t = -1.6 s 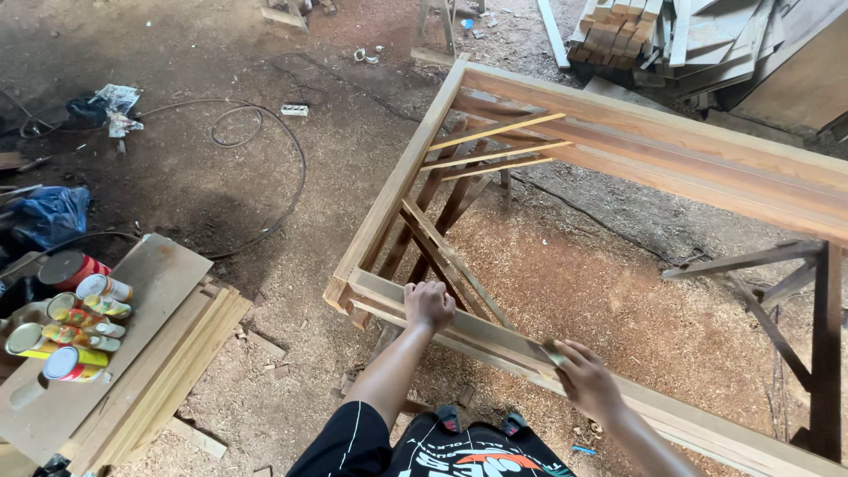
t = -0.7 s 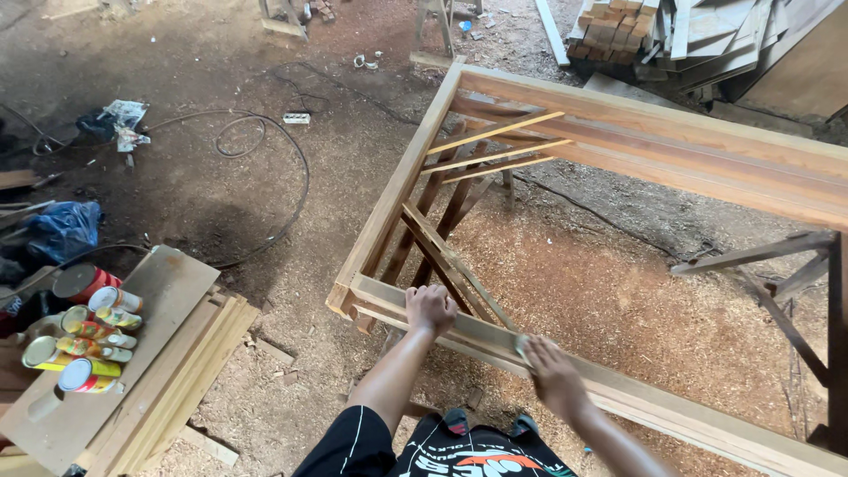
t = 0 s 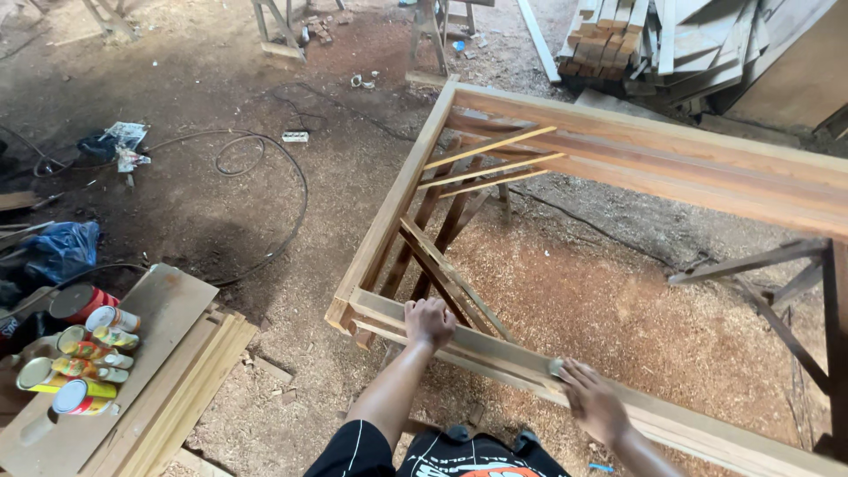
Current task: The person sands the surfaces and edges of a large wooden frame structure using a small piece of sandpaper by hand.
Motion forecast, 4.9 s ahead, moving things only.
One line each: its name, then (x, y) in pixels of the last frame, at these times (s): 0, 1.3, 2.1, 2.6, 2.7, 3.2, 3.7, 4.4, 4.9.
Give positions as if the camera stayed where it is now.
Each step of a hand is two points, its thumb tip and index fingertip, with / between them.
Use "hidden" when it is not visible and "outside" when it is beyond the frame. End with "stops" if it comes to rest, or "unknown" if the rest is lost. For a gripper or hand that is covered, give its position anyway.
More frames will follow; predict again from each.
small pale green piece of sandpaper: (558, 370) (586, 382) (640, 398) (711, 419) hidden hidden hidden (631, 393) (587, 377)
left hand: (448, 314)/(442, 316) (446, 312)/(446, 313) (523, 335)/(514, 343) (521, 338)/(514, 343) (517, 338)/(512, 345) stops
right hand: (561, 386)/(557, 367) (573, 392)/(574, 379) (628, 406)/(625, 398) (717, 430)/(717, 446) (689, 412)/(692, 427) (699, 415)/(704, 426) (625, 390)/(629, 412) (632, 397)/(638, 411) (584, 374)/(587, 392)

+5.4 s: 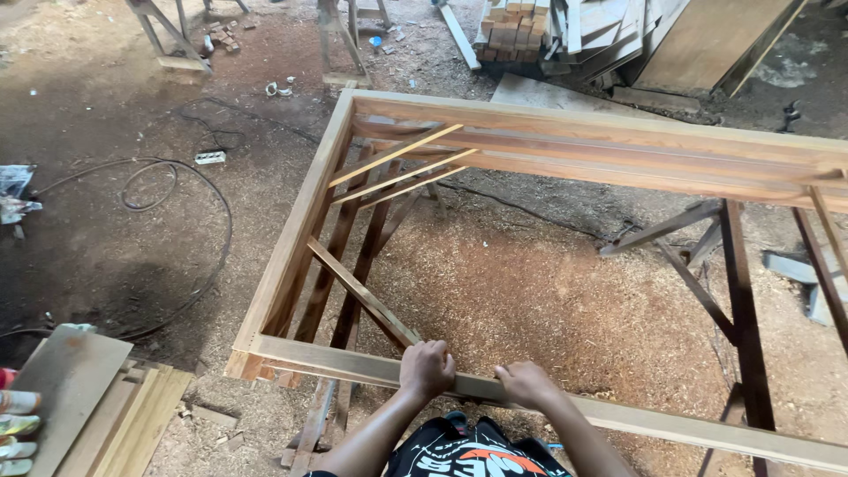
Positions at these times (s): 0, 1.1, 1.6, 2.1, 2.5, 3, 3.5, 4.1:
small pale green piece of sandpaper: (501, 374) (527, 376) (580, 381) (628, 396) (670, 408) (679, 404) (664, 406) (683, 408)
left hand: (449, 353)/(441, 361) (466, 362)/(462, 368) (575, 385)/(566, 388) (584, 388)/(574, 394) (585, 389)/(573, 390) (587, 388)/(575, 390) (582, 388)/(569, 389) (574, 384)/(561, 389)
right hand: (497, 367)/(510, 388) (524, 371)/(537, 394) (582, 379)/(590, 395) (623, 390)/(635, 409) (672, 402)/(679, 422) (681, 402)/(686, 423) (669, 402)/(672, 424) (683, 407)/(695, 431)

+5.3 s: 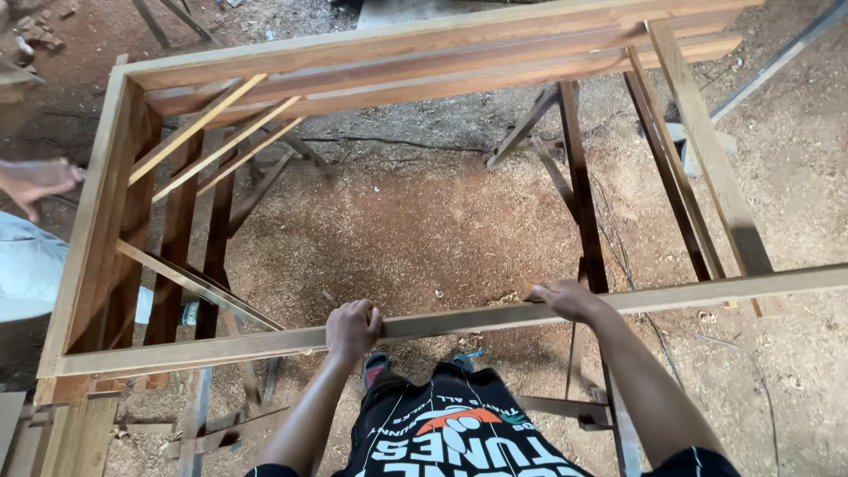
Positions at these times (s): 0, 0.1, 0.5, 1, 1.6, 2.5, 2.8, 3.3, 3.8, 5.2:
small pale green piece of sandpaper: (534, 295) hidden hidden hidden hidden (586, 311) (579, 308) (591, 306) (590, 312) (414, 346)
left hand: (376, 307)/(369, 315) (376, 306)/(370, 312) (373, 309)/(367, 315) (377, 312)/(371, 318) (374, 315)/(365, 324) (373, 318)/(363, 327) (371, 317)/(363, 328) (365, 321)/(360, 326) (363, 325)/(360, 330) (246, 334)/(244, 345)
right hand: (538, 288)/(539, 302) (559, 283)/(565, 300) (522, 287)/(528, 303) (549, 294)/(559, 298) (561, 296)/(574, 299) (572, 330)/(578, 312) (566, 318)/(571, 300) (574, 313)/(577, 303) (576, 320)/(580, 304) (412, 377)/(403, 349)

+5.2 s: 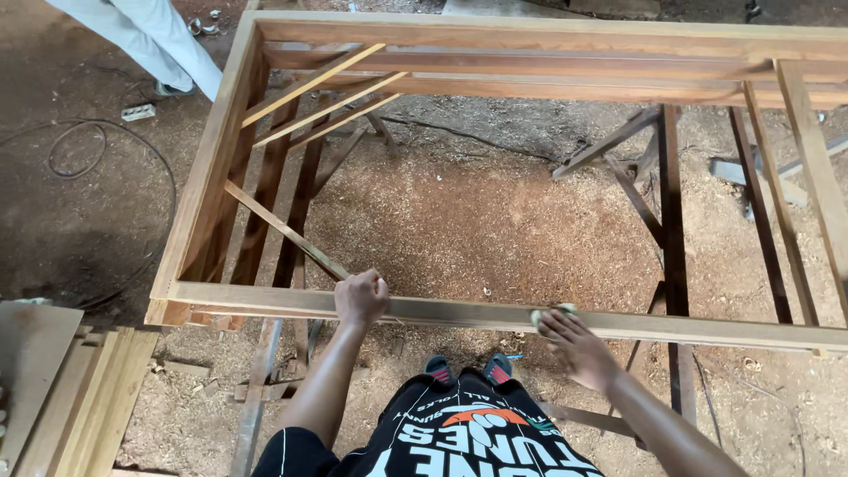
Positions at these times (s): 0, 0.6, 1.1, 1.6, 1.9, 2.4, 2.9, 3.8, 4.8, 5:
small pale green piece of sandpaper: (551, 317) (509, 308) (439, 301) (438, 308) (432, 301) (417, 293) (416, 298) (437, 294) (497, 303) (498, 305)
right hand: (547, 346)/(539, 319) (510, 331)/(498, 311) (435, 324)/(430, 310) (460, 327)/(438, 321) (446, 322)/(425, 319) (423, 319)/(410, 312) (425, 322)/(413, 314) (429, 315)/(424, 303) (502, 326)/(484, 313) (496, 328)/(482, 315)

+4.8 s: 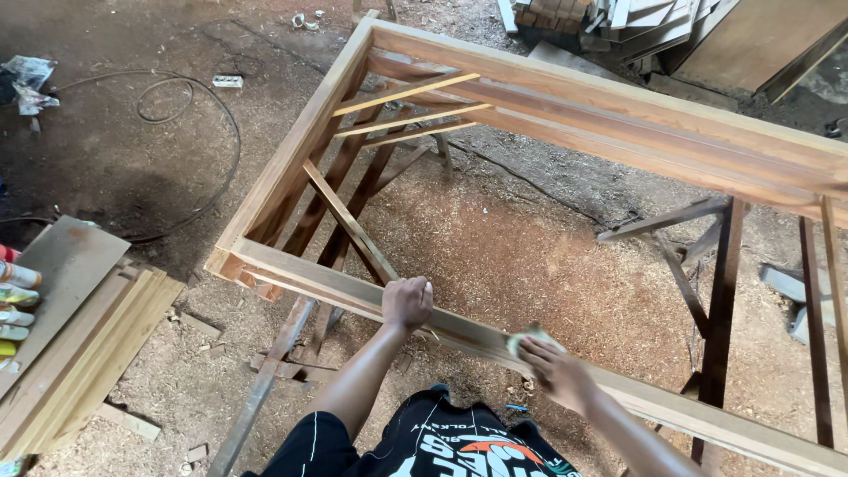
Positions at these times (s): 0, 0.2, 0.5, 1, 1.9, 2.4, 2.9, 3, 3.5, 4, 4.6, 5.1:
small pale green piece of sandpaper: (533, 343) (535, 345) (483, 330) (533, 337) (577, 352) (571, 348) (590, 354) (577, 349) (625, 369) (687, 391) (765, 410) (671, 381)
left hand: (427, 283)/(422, 293) (426, 281)/(422, 294) (425, 284)/(421, 293) (471, 303)/(467, 291) (540, 311)/(535, 302) (536, 314)/(529, 311) (533, 314)/(523, 309) (530, 312)/(521, 309) (526, 309)/(518, 307) (524, 309)/(514, 311) (512, 310)/(505, 313) (607, 381)/(615, 342)
right hand: (533, 368)/(517, 349) (527, 367)/(517, 350) (477, 353)/(473, 339) (522, 357)/(517, 340) (573, 376)/(565, 365) (567, 373)/(557, 357) (582, 375)/(571, 360) (569, 373)/(561, 359) (616, 386)/(606, 373) (689, 416)/(674, 401) (750, 426)/(739, 418) (654, 403)/(649, 389)

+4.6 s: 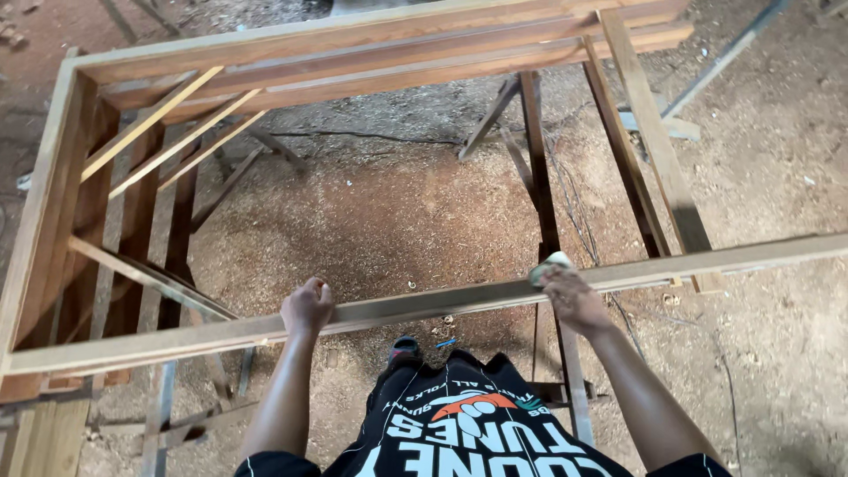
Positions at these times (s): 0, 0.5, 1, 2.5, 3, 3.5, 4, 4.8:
small pale green piece of sandpaper: (550, 269) (480, 281) (464, 274) (535, 269) (573, 249) (571, 256) (573, 274) (513, 267)
left hand: (324, 288)/(323, 292) (414, 312)/(412, 274) (395, 304)/(393, 285) (410, 306)/(415, 280) (476, 294)/(492, 268) (489, 297)/(505, 264) (499, 299)/(515, 268) (462, 291)/(475, 257)
right hand: (542, 289)/(538, 285) (470, 308)/(468, 297) (448, 289)/(454, 280) (518, 277)/(522, 266) (555, 255)/(558, 246) (556, 271)/(553, 260) (559, 288)/(557, 277) (508, 288)/(517, 278)

